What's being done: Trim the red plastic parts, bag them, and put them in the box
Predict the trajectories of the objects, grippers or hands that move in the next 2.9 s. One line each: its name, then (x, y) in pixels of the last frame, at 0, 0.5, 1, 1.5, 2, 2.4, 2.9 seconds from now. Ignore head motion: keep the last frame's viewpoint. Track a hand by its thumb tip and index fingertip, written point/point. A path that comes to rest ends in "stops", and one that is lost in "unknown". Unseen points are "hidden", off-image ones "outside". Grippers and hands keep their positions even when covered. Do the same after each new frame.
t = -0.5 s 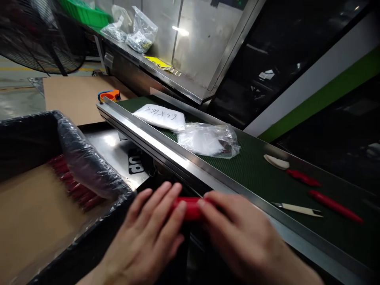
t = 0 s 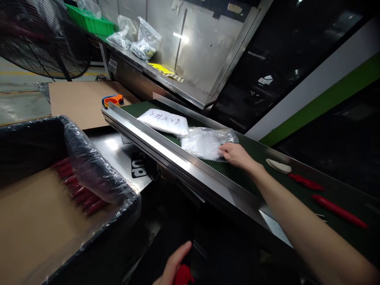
red plastic part: (188, 234) (179, 255) (194, 251) (221, 264) (239, 272) (223, 274) (213, 249)
small clear plastic bag: hidden (225, 156) (223, 253) (237, 255) (221, 262) (225, 262) (201, 220)
right hand: (219, 150)/(220, 150) (228, 160)/(227, 165) (231, 249)/(230, 263) (243, 281)/(237, 277) outside outside (235, 282)/(228, 272)

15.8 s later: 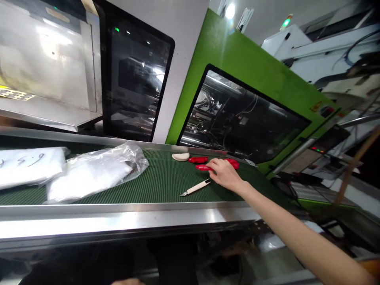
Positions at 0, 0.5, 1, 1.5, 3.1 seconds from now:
red plastic part: (205, 168) (196, 196) (175, 256) outside outside
cream-handled trimming knife: (197, 188) (197, 188) (200, 187) outside outside
right hand: (208, 172)/(206, 168) (173, 238)/(163, 225) (200, 190)/(198, 191) outside outside

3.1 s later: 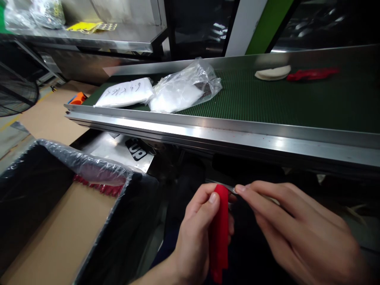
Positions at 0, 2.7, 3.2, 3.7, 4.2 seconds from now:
red plastic part: (219, 232) hidden (231, 200) (230, 199) (228, 203)
cream-handled trimming knife: (252, 196) (341, 196) (279, 192) (280, 188) (259, 182)
right hand: (256, 208)/(237, 191) (355, 222)/(343, 190) (279, 207)/(261, 186) (274, 201)/(260, 182) (280, 201)/(263, 182)

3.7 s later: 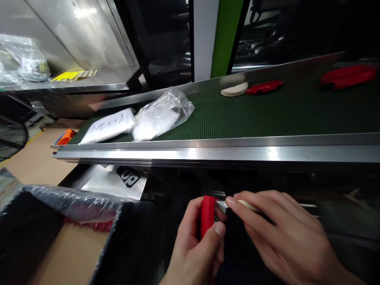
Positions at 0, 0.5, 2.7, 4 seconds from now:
red plastic part: (207, 224) (201, 231) (188, 255) (184, 277)
cream-handled trimming knife: (246, 206) (227, 203) (220, 204) (218, 199)
left hand: (224, 217)/(219, 209) (211, 216)/(218, 214) (180, 215)/(210, 236) (191, 224)/(216, 254)
right hand: (248, 217)/(229, 202) (249, 218)/(228, 203) (227, 219)/(205, 215) (238, 212)/(219, 201)

